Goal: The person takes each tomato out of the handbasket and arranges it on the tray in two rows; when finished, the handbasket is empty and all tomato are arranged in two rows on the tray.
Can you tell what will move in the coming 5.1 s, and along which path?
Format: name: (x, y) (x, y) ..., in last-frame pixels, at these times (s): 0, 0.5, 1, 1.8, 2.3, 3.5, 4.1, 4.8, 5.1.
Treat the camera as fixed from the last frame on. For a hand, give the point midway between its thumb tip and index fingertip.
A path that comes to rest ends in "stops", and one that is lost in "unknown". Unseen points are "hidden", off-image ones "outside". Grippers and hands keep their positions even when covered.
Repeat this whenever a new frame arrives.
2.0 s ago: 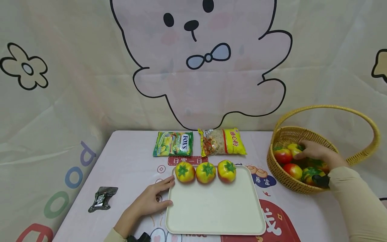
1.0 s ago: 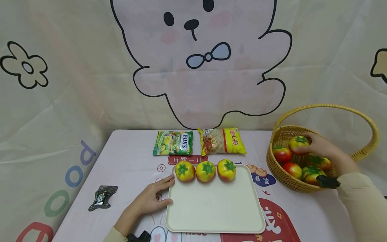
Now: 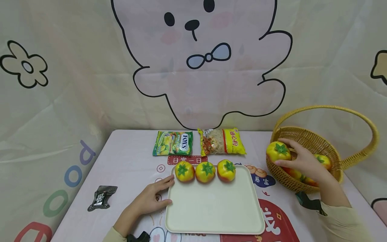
yellow-red tomato: (278, 153) (254, 163) (247, 167) (244, 170) stops
right hand: (281, 151) (257, 161) (248, 167) (246, 169) (247, 170) (262, 162) (290, 145) (292, 139) (288, 144)

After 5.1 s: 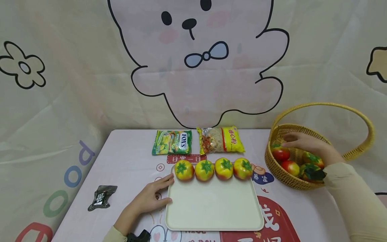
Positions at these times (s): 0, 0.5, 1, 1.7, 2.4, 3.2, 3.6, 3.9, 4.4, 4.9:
yellow-red tomato: (280, 151) (280, 151) (280, 152) (282, 146) (265, 150) (216, 178) (197, 189) (189, 194) (183, 198) (184, 198)
right hand: (286, 142) (282, 147) (282, 149) (284, 143) (267, 149) (217, 176) (197, 187) (189, 193) (182, 197) (183, 198)

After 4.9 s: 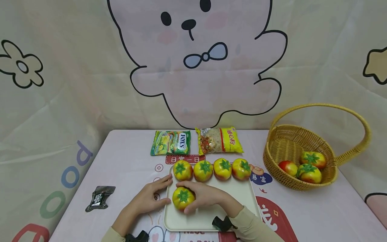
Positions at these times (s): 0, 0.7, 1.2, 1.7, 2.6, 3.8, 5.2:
right hand: (181, 198) (182, 196) (182, 193) (197, 184) (274, 152) (316, 152) (314, 156)

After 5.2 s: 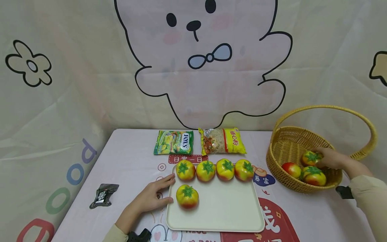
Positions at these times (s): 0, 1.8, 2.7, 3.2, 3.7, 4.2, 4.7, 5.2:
yellow-red tomato: (313, 159) (288, 153) (256, 161) (237, 170) (218, 182) (211, 191) (208, 194) (208, 195)
right hand: (318, 159) (291, 152) (260, 161) (239, 170) (220, 181) (213, 190) (209, 194) (210, 195)

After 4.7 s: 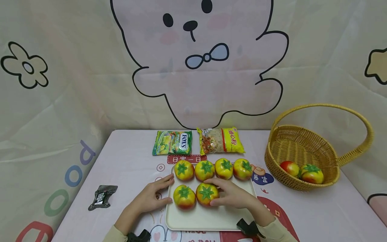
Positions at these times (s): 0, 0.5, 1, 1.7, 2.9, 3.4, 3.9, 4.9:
right hand: (208, 194) (209, 194) (210, 194) (215, 193) (301, 161) (313, 164) (315, 170) (312, 170)

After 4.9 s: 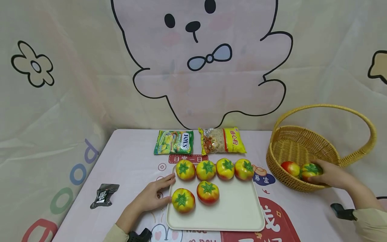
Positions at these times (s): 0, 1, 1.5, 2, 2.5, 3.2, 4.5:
yellow-red tomato: (312, 173) (308, 162) (286, 165) (259, 173) (240, 186) (230, 195) (229, 196)
right hand: (314, 170) (310, 160) (289, 163) (263, 172) (241, 185) (232, 194) (260, 176)

